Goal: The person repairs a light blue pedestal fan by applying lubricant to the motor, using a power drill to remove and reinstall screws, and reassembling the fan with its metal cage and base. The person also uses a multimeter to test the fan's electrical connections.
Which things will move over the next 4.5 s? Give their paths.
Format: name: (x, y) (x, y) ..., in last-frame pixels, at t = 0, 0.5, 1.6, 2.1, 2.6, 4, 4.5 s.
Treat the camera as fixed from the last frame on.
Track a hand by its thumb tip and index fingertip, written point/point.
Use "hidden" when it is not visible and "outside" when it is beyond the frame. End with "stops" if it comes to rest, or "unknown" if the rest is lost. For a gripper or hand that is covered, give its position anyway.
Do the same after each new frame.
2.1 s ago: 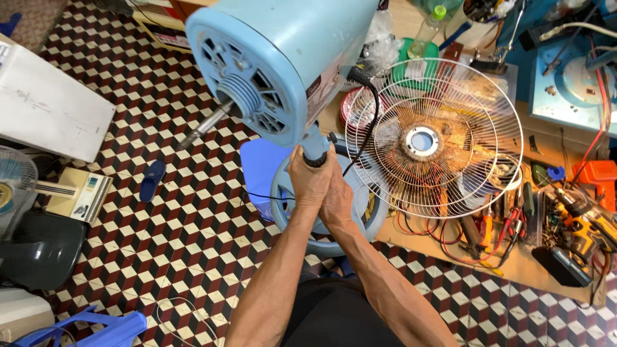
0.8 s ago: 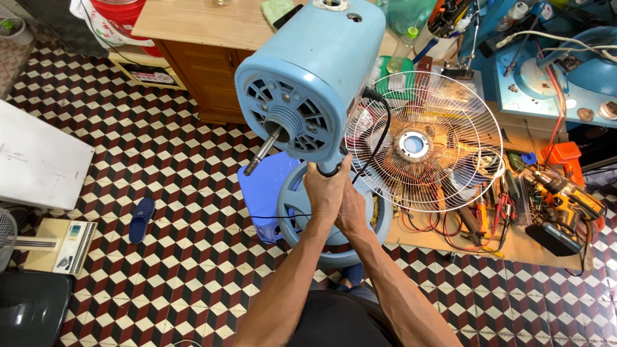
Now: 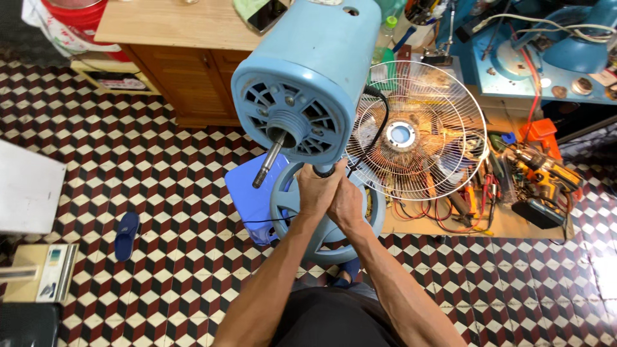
light blue pedestal fan body: (310, 125) (319, 148) (152, 128) (193, 119) (227, 133) (233, 151) (233, 151)
left hand: (346, 161)/(338, 160) (344, 180)/(342, 173) (211, 131)/(199, 108) (228, 116)/(221, 105) (250, 129)/(254, 138) (322, 219)/(309, 201) (349, 178)/(344, 168)
right hand: (324, 185)/(333, 168) (322, 197)/(331, 185) (257, 204)/(258, 177) (367, 240)/(370, 234) (369, 238)/(370, 237) (480, 208)/(474, 209) (474, 181)/(469, 180)

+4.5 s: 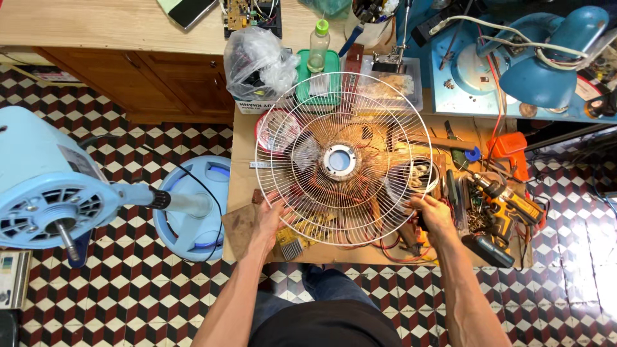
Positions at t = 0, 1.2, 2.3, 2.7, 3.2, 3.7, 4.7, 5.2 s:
wire front grille with blue center cap: (340, 159) (327, 108) hidden hidden (367, 122) stops
wire rear grille with slotted white hub: hidden hidden outside outside outside outside (163, 114) (149, 81)
black plastic grille lock nut: hidden (405, 221) outside outside outside outside hidden hidden
left hand: (282, 203)/(280, 190) (256, 157)/(256, 139) (343, 294)/(334, 289) outside outside outside (9, 187)/(11, 179) outside/(0, 134)
right hand: (415, 200)/(412, 198) (410, 200)/(409, 193) outside outside outside outside/(461, 346) (310, 100)/(305, 79) (292, 78)/(288, 59)

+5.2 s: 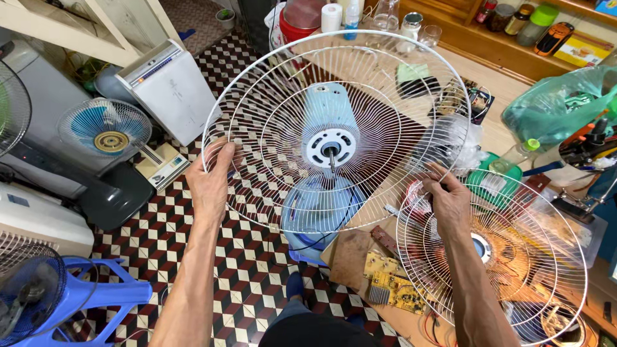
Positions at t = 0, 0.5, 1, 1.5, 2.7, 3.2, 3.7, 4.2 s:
wire rear grille with slotted white hub: (331, 147) (334, 133) (327, 120) (317, 92) (283, 7) (284, 10) (283, 7) (280, 6)
black plastic grille lock nut: hidden hidden (444, 221) (387, 265) (329, 70) (320, 56) (323, 52) (314, 54)
left hand: (232, 149)/(230, 140) (234, 122)/(230, 113) (232, 114)/(228, 104) (221, 85)/(216, 73) (203, 43)/(200, 29) stops
right hand: (426, 185)/(431, 167) (422, 177)/(425, 161) (448, 191)/(442, 204) (399, 253)/(385, 257) (310, 83)/(342, 55) (307, 70)/(335, 39) (310, 52)/(337, 52) (300, 66)/(333, 43)

